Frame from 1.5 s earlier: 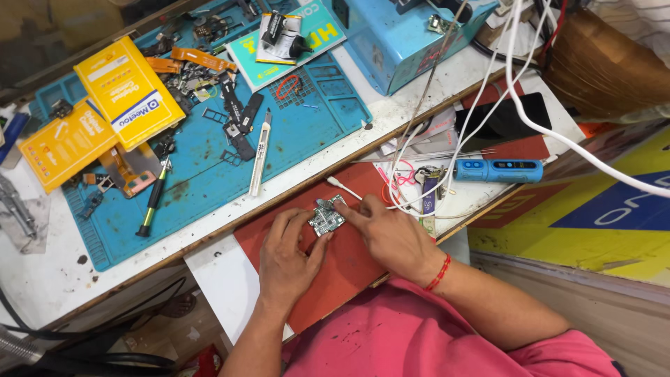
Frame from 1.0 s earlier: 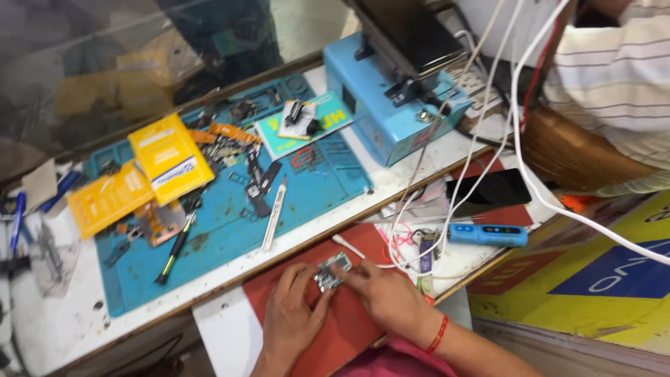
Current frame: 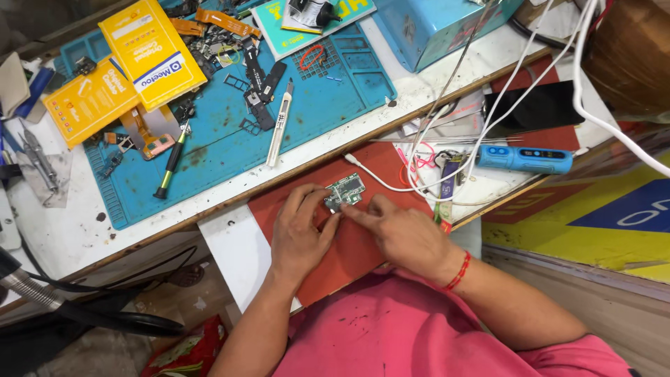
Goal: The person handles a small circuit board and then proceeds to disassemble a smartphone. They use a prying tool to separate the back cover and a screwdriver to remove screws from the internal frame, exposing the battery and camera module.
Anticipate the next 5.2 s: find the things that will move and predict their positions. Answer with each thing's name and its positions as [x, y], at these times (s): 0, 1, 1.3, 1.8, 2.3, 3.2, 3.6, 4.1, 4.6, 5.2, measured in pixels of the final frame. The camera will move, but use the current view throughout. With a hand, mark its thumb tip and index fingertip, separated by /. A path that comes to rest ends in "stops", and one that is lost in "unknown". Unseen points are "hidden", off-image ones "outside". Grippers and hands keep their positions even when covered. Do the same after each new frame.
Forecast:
purple and teal toothbrush: [334, 204] [343, 200] [339, 202] [338, 199] [351, 201] [339, 186] [344, 191] [351, 183] [357, 179] [354, 184]
right hand: [382, 230]/[344, 204] [382, 226]/[346, 197] [377, 247]/[348, 205] [381, 225]/[347, 199] [389, 225]/[357, 202] [371, 212]/[343, 188] [385, 218]/[351, 196] [386, 210]/[361, 188] [391, 209]/[369, 180] [385, 218]/[363, 182]

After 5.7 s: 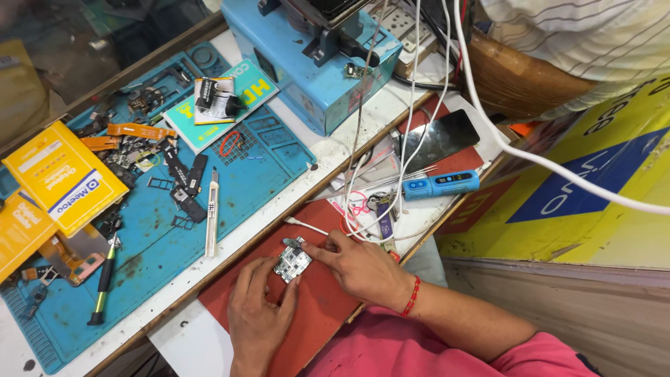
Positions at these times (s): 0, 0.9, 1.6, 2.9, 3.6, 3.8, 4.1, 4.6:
purple and teal toothbrush: [294, 244] [297, 265] [296, 241] [296, 245] [292, 249] [290, 261] stops
right hand: [329, 262]/[301, 242] [334, 277]/[307, 258] [333, 267]/[302, 248] [336, 272]/[302, 251] [332, 269]/[302, 250] [336, 276]/[302, 257] [340, 271]/[303, 250] [334, 268]/[301, 249]

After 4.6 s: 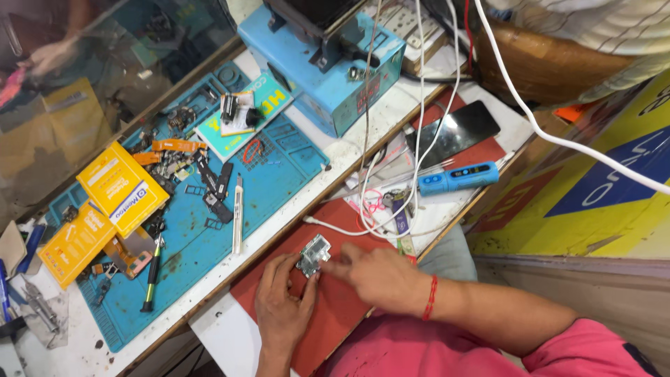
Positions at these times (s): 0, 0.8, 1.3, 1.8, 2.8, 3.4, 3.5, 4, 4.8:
small green circuit board: [313, 256] [301, 208] [298, 187] stops
purple and teal toothbrush: [316, 264] [382, 224] [380, 230] stops
white craft knife: [238, 216] [238, 216] [238, 216] [238, 216] [238, 242] [277, 180] [316, 169] [396, 244] [384, 250]
dark Samsung smartphone: hidden hidden hidden hidden [273, 308] [290, 294] [282, 298] [330, 334] [340, 335]
left hand: [315, 277]/[297, 253] [303, 224]/[282, 212] [327, 267]/[300, 252] [299, 276]/[287, 261] [278, 295]/[271, 280] [284, 288]/[287, 264] [273, 294]/[282, 258] [274, 304]/[345, 279] [286, 293]/[348, 276]
right hand: [356, 271]/[324, 252] [374, 235]/[367, 212] unknown

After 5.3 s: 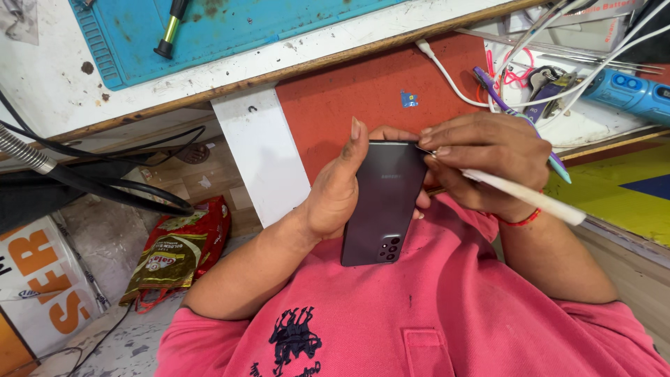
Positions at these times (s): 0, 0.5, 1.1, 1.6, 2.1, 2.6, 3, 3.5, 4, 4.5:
white craft knife: [508, 187] [547, 145] [396, 135] [403, 163] [520, 134] [535, 147] [527, 153] [508, 181] [505, 150] [531, 155]
dark Samsung smartphone: [383, 202] [392, 200] [308, 170] [306, 174] [376, 193] [392, 202] [390, 204] [389, 212] [391, 210] [396, 204]
left hand: [351, 122]/[421, 144] [325, 123]/[409, 143] [224, 164]/[290, 115] [231, 163]/[297, 121] [302, 133]/[387, 138] [328, 139]/[408, 148] [332, 135]/[411, 143] [345, 166]/[406, 158] [357, 167]/[406, 159] [353, 158]/[414, 159]
right hand: [434, 157]/[446, 150] [467, 134]/[492, 129] [386, 109]/[373, 92] [399, 146]/[381, 124] [446, 141]/[461, 134] [451, 140]/[474, 133] [445, 142]/[469, 132] [432, 150]/[446, 142] [435, 151]/[447, 143] [449, 153]/[452, 144]

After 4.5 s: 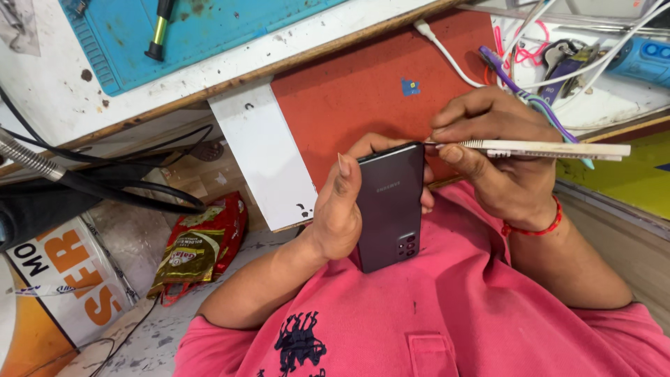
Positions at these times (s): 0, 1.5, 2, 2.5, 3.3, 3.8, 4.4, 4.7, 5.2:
white craft knife: [532, 150] [509, 118] [476, 126] [468, 132] [437, 67] stops
dark Samsung smartphone: [390, 206] [391, 206] [382, 219] [392, 226] [382, 215] [375, 220] [373, 221] [375, 218] [380, 222]
black and gold screen protector card: hidden hidden hidden hidden hidden hidden outside outside [445, 91]
left hand: [341, 162]/[410, 157] [388, 173]/[395, 147] [410, 181]/[389, 154] [416, 181]/[408, 155] [395, 168]/[360, 147] [385, 164]/[352, 145] [382, 162]/[350, 142] [386, 160]/[355, 138] [397, 168]/[370, 141]
right hand: [448, 149]/[450, 139] [445, 141]/[466, 133] [430, 147]/[437, 142] [425, 148]/[428, 144] [668, 22]/outside unknown

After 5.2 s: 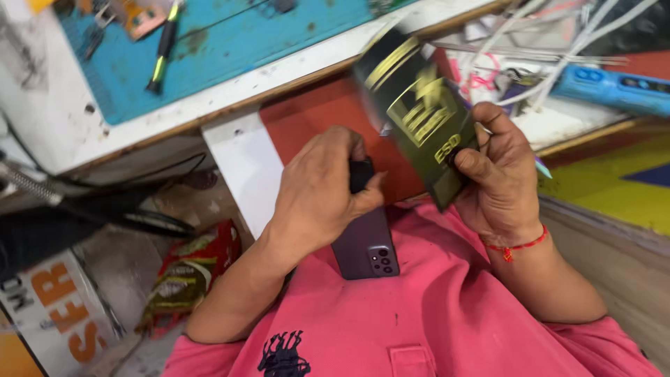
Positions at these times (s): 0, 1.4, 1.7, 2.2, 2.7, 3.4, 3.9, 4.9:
dark Samsung smartphone: [363, 230] [369, 238] [371, 239] [385, 220] [355, 238] [353, 261] [360, 207] [354, 241]
black and gold screen protector card: [417, 113] [458, 140] [450, 150] [496, 149] [505, 196] [454, 252] [497, 134] [459, 143]
left hand: [378, 181]/[352, 156] [397, 221]/[380, 183] [398, 226]/[382, 182] [337, 184]/[409, 166] [369, 206]/[386, 232] [402, 233]/[408, 250] [271, 207]/[325, 158] [321, 182]/[370, 185]
right hand: [467, 151]/[476, 127] [404, 208]/[408, 190] [410, 219]/[409, 207] [435, 190]/[435, 183] [411, 208]/[416, 204] [419, 227]/[412, 213] [433, 192]/[438, 184] [393, 203]/[400, 195]

